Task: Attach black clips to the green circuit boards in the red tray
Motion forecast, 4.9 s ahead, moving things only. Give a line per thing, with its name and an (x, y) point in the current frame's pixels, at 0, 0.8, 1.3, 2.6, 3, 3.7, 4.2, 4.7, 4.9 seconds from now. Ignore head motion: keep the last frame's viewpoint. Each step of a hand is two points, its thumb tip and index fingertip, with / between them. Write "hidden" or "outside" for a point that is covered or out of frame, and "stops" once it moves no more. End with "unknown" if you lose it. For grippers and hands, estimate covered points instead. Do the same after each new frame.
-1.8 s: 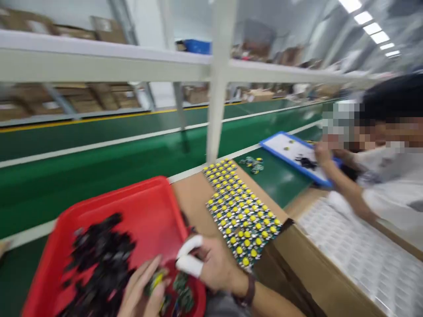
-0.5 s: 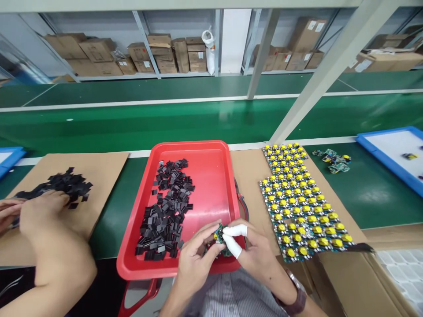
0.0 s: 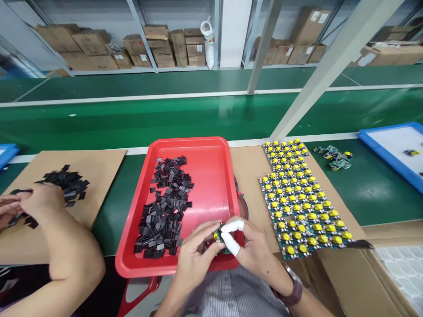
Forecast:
green circuit board with yellow part: (218, 235) (217, 233) (216, 235) (219, 172) stops
green circuit board with yellow part: hidden hidden hidden (204, 243) (197, 238) (204, 236) (209, 235) (213, 232) (212, 235)
small black clip: hidden hidden hidden hidden (198, 196) (207, 215) (231, 218) (217, 230) (216, 231)
left hand: (222, 241)/(222, 226) (216, 240)/(216, 227) (215, 240)/(215, 226) (208, 238)/(212, 230) (200, 235)/(206, 223) (206, 227)/(207, 212) (207, 237)/(210, 220) (207, 240)/(210, 222) (208, 244)/(208, 224)
right hand: (226, 234)/(222, 236) (225, 242)/(223, 224) (220, 241)/(218, 232) (178, 193)/(180, 188) (196, 197)/(192, 190) (219, 230)/(207, 218) (236, 221)/(233, 213) (223, 235)/(216, 229) (223, 236)/(217, 232)

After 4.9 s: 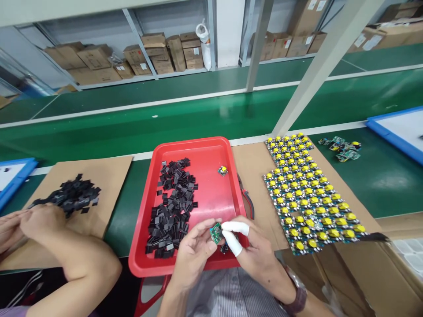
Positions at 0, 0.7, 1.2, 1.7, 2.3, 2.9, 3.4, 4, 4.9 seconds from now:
green circuit board with yellow part: (216, 232) (216, 233) (217, 235) (218, 234) (216, 235) (210, 238) (217, 171) (218, 149) (218, 149)
left hand: (215, 242)/(214, 222) (218, 242)/(216, 228) (219, 243)/(217, 228) (221, 243)/(220, 227) (218, 239)/(216, 224) (216, 240)/(212, 226) (198, 245)/(194, 231) (226, 236)/(229, 222) unknown
right hand: (229, 233)/(222, 230) (227, 238)/(220, 234) (227, 234)/(222, 227) (228, 234)/(223, 233) (225, 241)/(221, 226) (215, 249)/(213, 237) (220, 180)/(213, 175) (189, 181)/(192, 181) (356, 258)/(370, 254)

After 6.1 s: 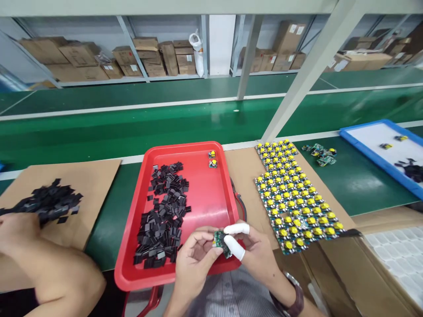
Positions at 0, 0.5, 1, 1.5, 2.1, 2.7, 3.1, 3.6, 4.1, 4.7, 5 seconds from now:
green circuit board with yellow part: (219, 239) (219, 240) (220, 241) (218, 240) (216, 240) (220, 243) (218, 243) (214, 237) (213, 238) (209, 159) (212, 160)
small black clip: (223, 234) (223, 237) (223, 237) (221, 236) (218, 236) (221, 238) (218, 239) (213, 233) (211, 236) hidden hidden
left hand: (220, 248)/(214, 238) (222, 251)/(221, 236) (221, 247)/(223, 235) (220, 247)/(218, 232) (217, 246)/(217, 231) (220, 248)/(221, 233) (218, 248)/(217, 233) (215, 243)/(212, 230) (211, 244)/(211, 230) (183, 261)/(183, 249) (162, 268)/(165, 259)
right hand: (227, 238)/(225, 234) (228, 241)/(223, 241) (227, 239)/(221, 241) (225, 243)/(221, 229) (224, 248)/(219, 238) (224, 239)/(222, 239) (224, 243)/(218, 240) (223, 252)/(214, 233) (213, 250)/(207, 238) (202, 158)/(203, 155) (196, 197)/(195, 194)

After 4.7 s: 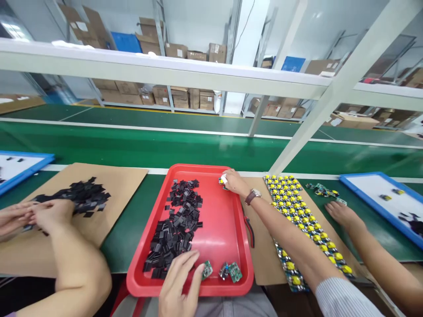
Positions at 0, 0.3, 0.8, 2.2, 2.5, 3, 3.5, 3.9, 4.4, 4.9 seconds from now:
green circuit board with yellow part: (207, 269) (207, 269) (209, 269) (218, 255) (230, 252) (227, 259) (225, 259) stops
small black clip: hidden hidden (208, 228) (236, 246) (234, 248) (233, 250) (229, 255) stops
left hand: (197, 268)/(199, 255) (179, 269)/(182, 262) (207, 253)/(208, 237) (218, 264)/(223, 245) (228, 262)/(236, 246) (230, 267)/(231, 248) (225, 267)/(227, 249) stops
right hand: (219, 177)/(220, 176) (212, 211)/(210, 209) (213, 228)/(209, 231) (241, 252)/(237, 242) (240, 251)/(235, 246) (239, 256)/(233, 245) (235, 260)/(231, 258) (232, 258)/(229, 258) (233, 257)/(228, 259) (230, 257)/(227, 255)

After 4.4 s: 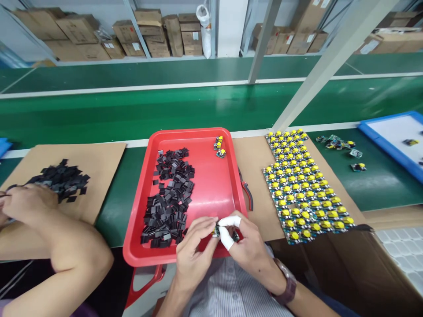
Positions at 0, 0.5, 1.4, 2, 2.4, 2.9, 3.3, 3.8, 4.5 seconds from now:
green circuit board with yellow part: (216, 231) (214, 229) (213, 228) (223, 181) (220, 143) stops
green circuit board with yellow part: (231, 238) (231, 238) (231, 238) (231, 238) (231, 238) (220, 236) (202, 225) (210, 218) (216, 223)
small black clip: (218, 226) (218, 225) (217, 223) (220, 179) hidden hidden hidden hidden hidden
small black clip: hidden hidden hidden hidden hidden hidden (209, 201) (224, 219) (222, 218)
left hand: (216, 235)/(220, 227) (217, 235)/(217, 225) (214, 233)/(213, 218) (219, 231)/(212, 212) (226, 239)/(226, 229) (216, 235)/(224, 232) (205, 228)/(208, 219) (211, 222)/(211, 208) (218, 233)/(210, 218)
right hand: (225, 228)/(220, 231) (222, 227)/(219, 226) (224, 235)/(218, 221) (226, 181)/(221, 180) (212, 144)/(212, 147) (195, 176)/(191, 179) (212, 199)/(208, 197) (229, 222)/(225, 217) (226, 221)/(223, 218)

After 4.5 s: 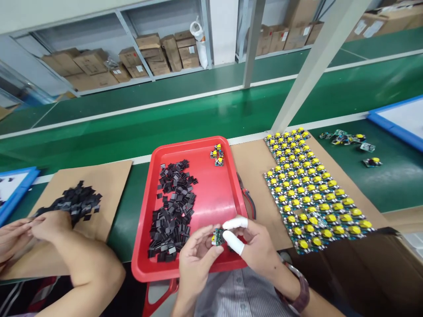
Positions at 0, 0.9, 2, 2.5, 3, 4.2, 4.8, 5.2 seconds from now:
green circuit board with yellow part: (217, 236) (222, 236) (221, 240) (217, 237) (219, 185) (213, 159) stops
green circuit board with yellow part: (231, 247) (231, 247) (231, 247) (231, 247) (231, 247) (200, 236) (215, 232) (217, 237)
small black clip: (222, 231) (225, 232) (223, 236) (219, 234) (216, 182) hidden hidden hidden
small black clip: hidden hidden hidden hidden hidden (213, 218) (227, 231) (226, 235)
left hand: (220, 245)/(212, 230) (222, 246)/(221, 243) (219, 247)/(221, 248) (218, 246)/(216, 232) (225, 242)/(220, 222) (203, 247)/(201, 224) (217, 242)/(212, 220) (206, 237)/(214, 224)
right hand: (226, 233)/(224, 230) (230, 236)/(226, 235) (228, 239)/(224, 241) (225, 250)/(216, 237) (222, 186)/(216, 184) (211, 225)/(208, 214) (233, 235)/(229, 227) (231, 238)/(227, 235)

